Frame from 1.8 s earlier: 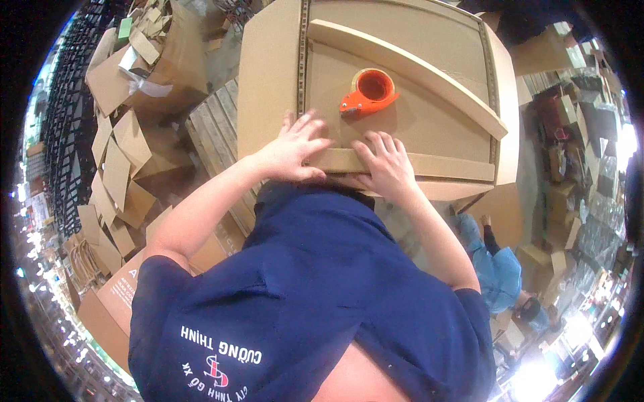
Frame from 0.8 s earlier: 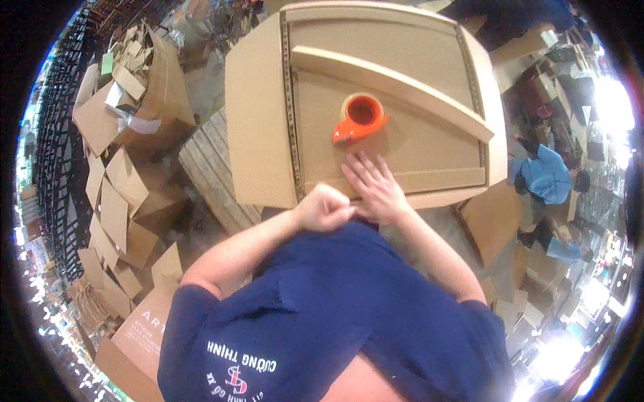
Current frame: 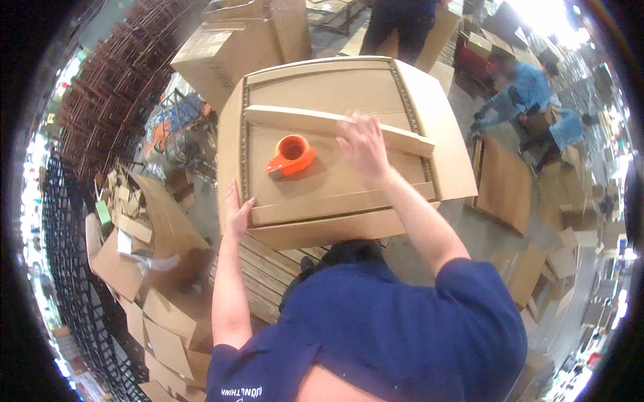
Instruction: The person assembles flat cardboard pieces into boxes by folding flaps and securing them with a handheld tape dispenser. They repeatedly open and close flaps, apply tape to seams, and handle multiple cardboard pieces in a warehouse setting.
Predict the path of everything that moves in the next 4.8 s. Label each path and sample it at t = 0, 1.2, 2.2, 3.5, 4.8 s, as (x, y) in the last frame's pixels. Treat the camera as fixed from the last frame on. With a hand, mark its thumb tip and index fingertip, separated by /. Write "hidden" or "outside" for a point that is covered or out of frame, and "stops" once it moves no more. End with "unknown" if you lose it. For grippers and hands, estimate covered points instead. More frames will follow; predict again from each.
long cardboard strip: (340, 125) (410, 144) (411, 147) (416, 148) (389, 165)
long cardboard strip: (337, 129) (329, 169) (327, 171) (324, 175) (205, 234)
left hand: (255, 197)/(237, 175) (347, 162)/(343, 156) (346, 165)/(342, 162) (358, 130)/(345, 103) (226, 309)/(219, 258)
right hand: (338, 137)/(342, 122) (412, 172)/(423, 145) (408, 171)/(419, 146) (461, 184)/(444, 176) (341, 141)/(345, 123)

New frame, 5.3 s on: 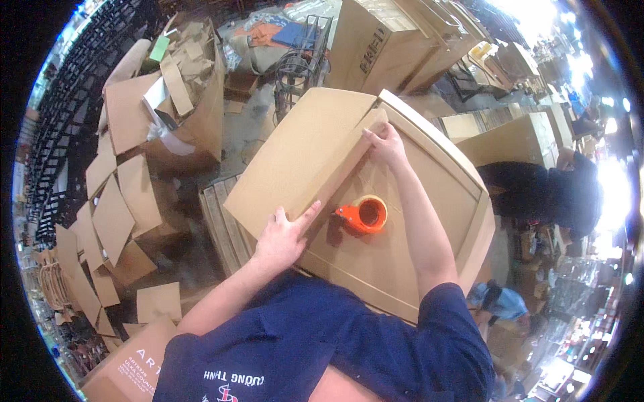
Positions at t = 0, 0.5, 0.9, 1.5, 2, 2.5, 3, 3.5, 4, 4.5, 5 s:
large cardboard box: (372, 206) (372, 206) (372, 206) (372, 206) (372, 206) (372, 206) (372, 206) (372, 206) (372, 206) (372, 206) (355, 177)
orange tape dispenser: (363, 215) (363, 215) (363, 215) (363, 215) (363, 215) (363, 215) (363, 215) (363, 215) (343, 182) (344, 165) (242, 116)
long cardboard strip: (337, 176) (345, 173) (348, 172) (334, 177) (329, 180) (321, 183) (295, 180) (300, 188) (356, 99) stops
left hand: (302, 240)/(317, 202) (317, 239)/(330, 191) (305, 242)/(327, 195) (280, 234)/(302, 184) (286, 244)/(285, 201) (256, 228)/(255, 218) (254, 212)/(243, 231) (289, 235)/(272, 247) (329, 207)/(331, 213) (340, 155)/(358, 152) (251, 107)/(257, 101)
right hand: (363, 131)/(376, 121) (373, 112)/(388, 106) (373, 89)/(381, 89) (357, 88)/(368, 95) (364, 86)/(370, 91) (359, 87)/(366, 87) (287, 261)/(276, 254) (399, 294)/(399, 285) (348, 210)/(349, 192) (382, 191)/(400, 182) (409, 320)/(413, 326)

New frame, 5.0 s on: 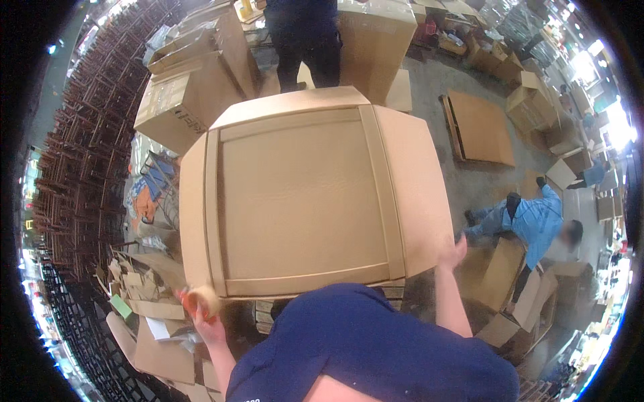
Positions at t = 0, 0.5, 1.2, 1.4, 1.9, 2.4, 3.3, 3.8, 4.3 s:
large cardboard box: (307, 196) (298, 175) (320, 211) (314, 216) (317, 236) (299, 221) (301, 232) (308, 233) (349, 216)
orange tape dispenser: (200, 304) (239, 318) (295, 332) (340, 338) (343, 357) (337, 256) (352, 280) stops
left hand: (195, 296)/(193, 287) (189, 232)/(183, 220) (292, 336)/(290, 330) (329, 343)/(331, 330) (357, 333)/(349, 325) (327, 256)/(312, 248) (346, 282)/(332, 257) (208, 214)/(197, 234) (264, 178)/(231, 195)
right hand: (453, 231)/(463, 227) (341, 215)/(339, 187) (306, 218)/(283, 210) (298, 220)/(273, 212) (286, 230)/(264, 222) (344, 98)/(347, 97) (340, 165)/(340, 146) (329, 219)/(313, 204) (413, 166)/(432, 160)

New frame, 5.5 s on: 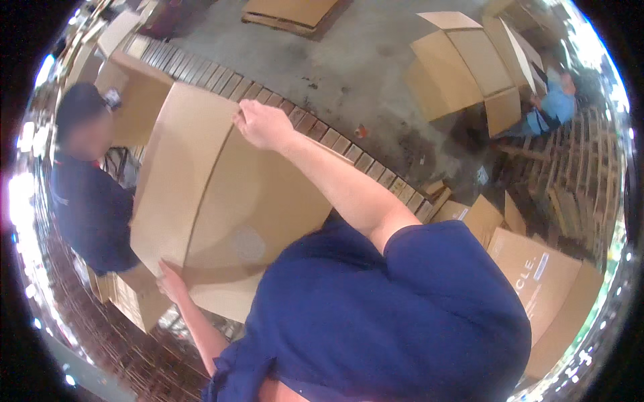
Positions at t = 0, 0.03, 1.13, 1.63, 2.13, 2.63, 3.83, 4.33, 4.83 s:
large cardboard box: (221, 196) (224, 191) (238, 203) (211, 176) (197, 150) (211, 151) stops
orange tape dispenser: (143, 186) (143, 186) (143, 186) (143, 186) (143, 186) hidden (164, 127) (162, 154) (218, 199)
left hand: (156, 249)/(160, 269) (157, 245)/(162, 265) (184, 254)/(173, 270) (160, 224)/(147, 242) (151, 186)/(133, 192) (159, 162)/(139, 143) (137, 141)/(133, 125) (133, 142)/(134, 125) (196, 193)/(198, 178)
right hand: (235, 115)/(245, 109) (238, 113)/(248, 106) (255, 104)/(268, 97) (229, 98)/(235, 72) (191, 136)/(182, 110) (170, 124)/(170, 96) (178, 97)/(173, 83) (187, 113)/(181, 92) (198, 110)/(191, 89)

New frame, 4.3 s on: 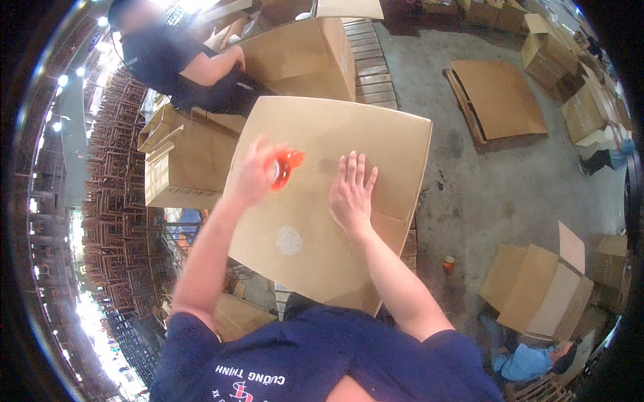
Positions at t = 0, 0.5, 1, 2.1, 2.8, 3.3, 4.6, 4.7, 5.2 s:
orange tape dispenser: (283, 167) (288, 266) (250, 339) (313, 225) (243, 176) (232, 248) (192, 311) (206, 305) (169, 291)
left hand: (268, 164)/(281, 146) (288, 262)/(299, 250) (238, 281)/(258, 277) (301, 225)/(326, 233) (237, 190)/(243, 184) (222, 265)/(231, 260) (218, 314)/(222, 305) (227, 307)/(234, 300) (192, 291)/(198, 288)
right hand: (336, 181)/(347, 155) (347, 191)/(358, 165) (285, 311)/(273, 289) (312, 283)/(315, 272) (225, 242)/(232, 238) (243, 216)/(243, 207) (241, 296)/(231, 283) (243, 300)/(230, 286) (287, 134)/(294, 125)

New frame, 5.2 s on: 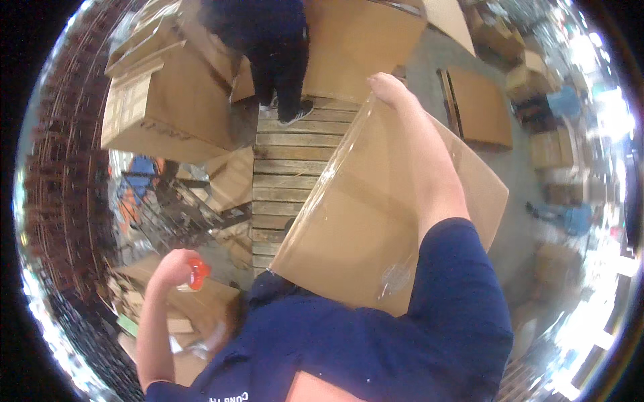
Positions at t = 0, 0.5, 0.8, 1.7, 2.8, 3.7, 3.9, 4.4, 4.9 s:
orange tape dispenser: (194, 272) (377, 88) (329, 166) (198, 361) (444, 312) (397, 358) (377, 352) (315, 327) hidden
left hand: (192, 268)/(200, 262) (376, 82)/(381, 80) (321, 161)/(336, 151) (203, 354)/(202, 349) (431, 331)/(447, 321) (388, 376)/(402, 363) (340, 357)/(337, 352) (311, 329)/(327, 315) (422, 331)/(421, 327)
right hand: (385, 81)/(387, 76) (332, 282)/(320, 261) (340, 275)/(333, 263) (341, 141)/(349, 133) (454, 283)/(452, 281) (488, 209)/(499, 200) (502, 216)/(511, 214) (383, 324)/(412, 320) (379, 334)/(380, 320)

